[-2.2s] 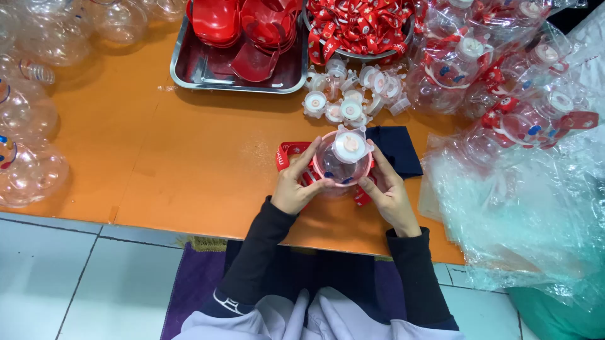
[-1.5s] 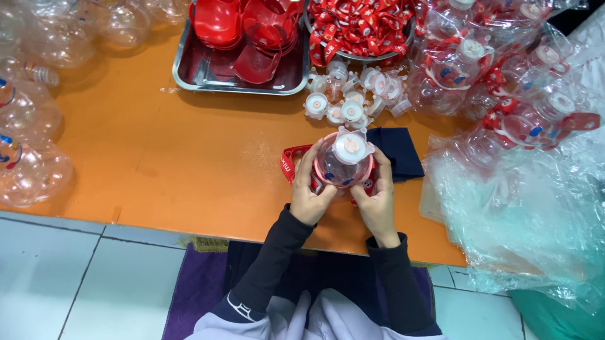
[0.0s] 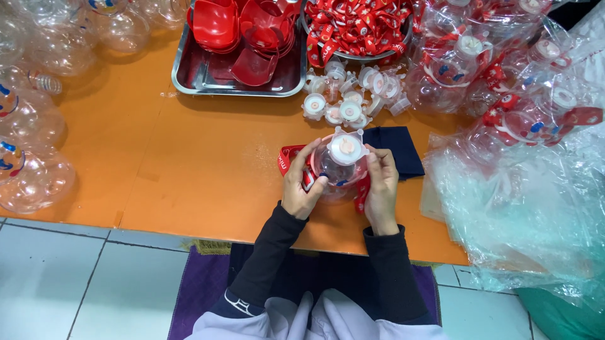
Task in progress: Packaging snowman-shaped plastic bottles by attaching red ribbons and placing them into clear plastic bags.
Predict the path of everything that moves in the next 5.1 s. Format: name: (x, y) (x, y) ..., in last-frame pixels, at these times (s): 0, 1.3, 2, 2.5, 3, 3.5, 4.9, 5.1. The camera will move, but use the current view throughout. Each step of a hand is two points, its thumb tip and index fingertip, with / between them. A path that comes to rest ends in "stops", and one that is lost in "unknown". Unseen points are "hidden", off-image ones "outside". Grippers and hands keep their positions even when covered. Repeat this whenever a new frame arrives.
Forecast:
red printed ribbon strap: (293, 161) (293, 161) (293, 161) (293, 161) (375, 192) (374, 207) stops
left hand: (328, 180)/(320, 140) (349, 191)/(326, 140) (349, 195)/(326, 142) (356, 207)/(323, 143) (365, 189)/(338, 135) (366, 194)/(338, 138) stops
right hand: (372, 157)/(366, 152) (361, 151)/(367, 142) (373, 136)/(334, 158) (349, 205)/(353, 161) (369, 192)/(369, 186) (371, 174)/(369, 194) (373, 176)/(366, 188) (373, 172)/(368, 186)

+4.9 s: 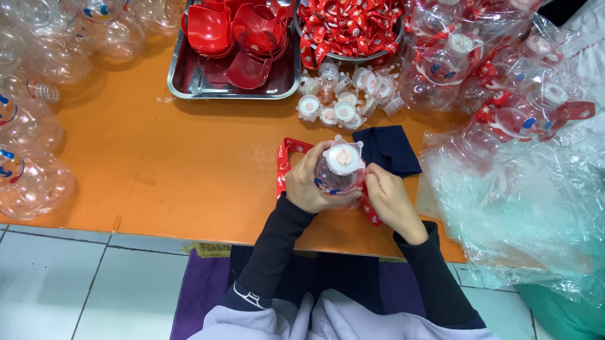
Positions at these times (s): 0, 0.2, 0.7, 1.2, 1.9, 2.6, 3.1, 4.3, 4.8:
red printed ribbon strap: (370, 206) (373, 208) (383, 209) (381, 183) (381, 181) (297, 185) (303, 181) (291, 187) (289, 186)
left hand: (361, 195)/(330, 143) (362, 196)/(332, 143) (363, 198)/(336, 144) (366, 195)/(334, 144) (363, 205)/(329, 140) (313, 180)/(310, 161) (323, 194)/(310, 188) (304, 172)/(289, 178) (296, 165)/(295, 175)
right hand: (369, 177)/(363, 189) (370, 172)/(364, 186) (374, 182)/(369, 185) (368, 178)/(383, 195) (378, 164)/(390, 145) (323, 185)/(363, 149) (326, 185)/(362, 148) (328, 191)/(359, 146) (320, 187)/(346, 145)

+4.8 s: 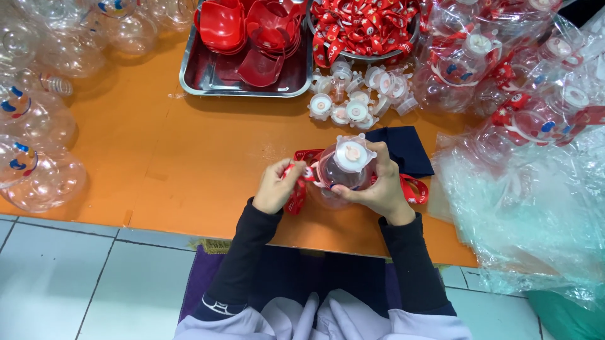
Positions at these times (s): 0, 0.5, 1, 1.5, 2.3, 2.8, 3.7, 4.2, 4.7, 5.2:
clear snowman bottle with white crown cap: (343, 171) (343, 169) (343, 171) (344, 175) (342, 175) (344, 174) (344, 175) (343, 174) (342, 174) (312, 155)
red printed ribbon strap: (297, 187) (299, 172) (412, 190) (412, 190) (382, 190) (385, 196) (382, 199) (379, 200) (378, 200) (357, 173)
left hand: (304, 166)/(304, 176) (316, 169)/(302, 168) (344, 207)/(328, 139) (353, 203)/(335, 145) (351, 200)/(335, 153) (352, 201)/(336, 149) (357, 208)/(336, 149) (355, 208)/(335, 152) (357, 206)/(332, 150) (320, 176)/(298, 146)
right hand: (329, 189)/(356, 147) (332, 192)/(359, 150) (352, 202)/(363, 134) (355, 198)/(360, 146) (369, 183)/(363, 163) (360, 191)/(363, 164) (355, 193)/(364, 158) (355, 192)/(354, 159) (355, 191)/(355, 164) (342, 196)/(358, 151)

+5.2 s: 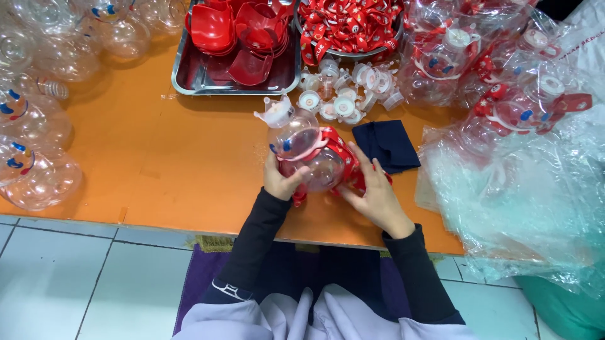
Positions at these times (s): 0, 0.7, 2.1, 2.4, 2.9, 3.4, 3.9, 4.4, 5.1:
clear snowman bottle with white crown cap: (304, 149) (341, 150) (283, 120) (279, 115) stops
red printed ribbon strap: (348, 165) (381, 142) (337, 124) (340, 128) (347, 140) stops
clear plastic bag: hidden hidden hidden hidden hidden (467, 186) (462, 185) (462, 184) (405, 173)
left hand: (313, 170)/(292, 143) (323, 168)/(334, 129) (300, 145)/(263, 102) (294, 139)/(258, 100) (304, 161)/(293, 130) (312, 173)/(315, 154) (415, 192)/(423, 168) (441, 193)/(450, 184) (351, 163)/(355, 157)
right hand: (335, 190)/(349, 145) (357, 169)/(355, 154) (362, 144)/(364, 123) (356, 141)/(365, 119) (414, 157)/(434, 141) (446, 172)/(456, 159) (441, 161)/(463, 148) (473, 126)/(529, 101) (484, 133)/(524, 118)

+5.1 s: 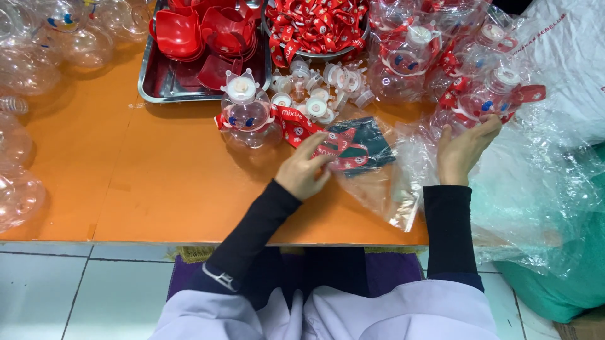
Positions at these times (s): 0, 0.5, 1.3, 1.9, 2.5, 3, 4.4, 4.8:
clear plastic bag: (376, 172) (330, 179) (303, 196) (280, 192) (278, 196) (278, 196) (272, 201) (277, 196)
left hand: (325, 165)/(328, 159) (277, 182)/(285, 181) (322, 221)/(308, 190) (308, 209)/(307, 185) (299, 203)/(296, 181) (289, 207)/(290, 183) (291, 210)/(276, 186) (289, 210)/(265, 177)
right hand: (450, 130)/(484, 114) (363, 163)/(377, 152) (336, 200)/(340, 187) (315, 223)/(337, 207) (313, 208)/(331, 208) (295, 220)/(322, 220) (356, 208)/(358, 216) (366, 196)/(361, 201)

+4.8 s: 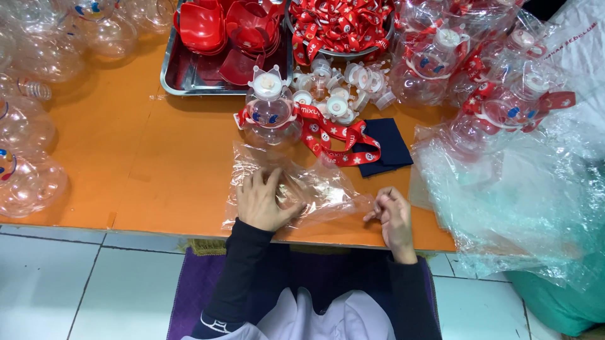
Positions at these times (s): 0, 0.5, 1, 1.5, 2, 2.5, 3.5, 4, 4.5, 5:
clear snowman bottle with white crown cap: (270, 114) (270, 114) (270, 114) (270, 114) (270, 114) (279, 114) (409, 166) (357, 174) (336, 156) (302, 134)
red printed ribbon strap: (337, 139) (337, 139) (337, 139) (337, 139) (337, 139) (353, 141) (354, 166) (345, 171) (333, 188) (334, 178)
clear plastic bag: (293, 191) (299, 192) (302, 189) (280, 192) (276, 193) (271, 193) (239, 158) stops
left hand: (303, 206)/(280, 171) (313, 207)/(292, 168) (310, 203)/(283, 166) (286, 201)/(263, 159) (326, 222)/(301, 180) (324, 221)/(300, 182) (340, 212)/(327, 138) (343, 206)/(322, 135) (318, 188)/(313, 135) (297, 165)/(268, 138)
right hand: (383, 195)/(377, 200) (328, 176)/(340, 164) (372, 155)/(375, 157) (388, 153)/(382, 161) (294, 134)/(318, 79) (260, 127)/(284, 81) (439, 183)/(439, 158) (455, 188)/(398, 139) (392, 135)/(337, 127) (323, 196)/(332, 148)

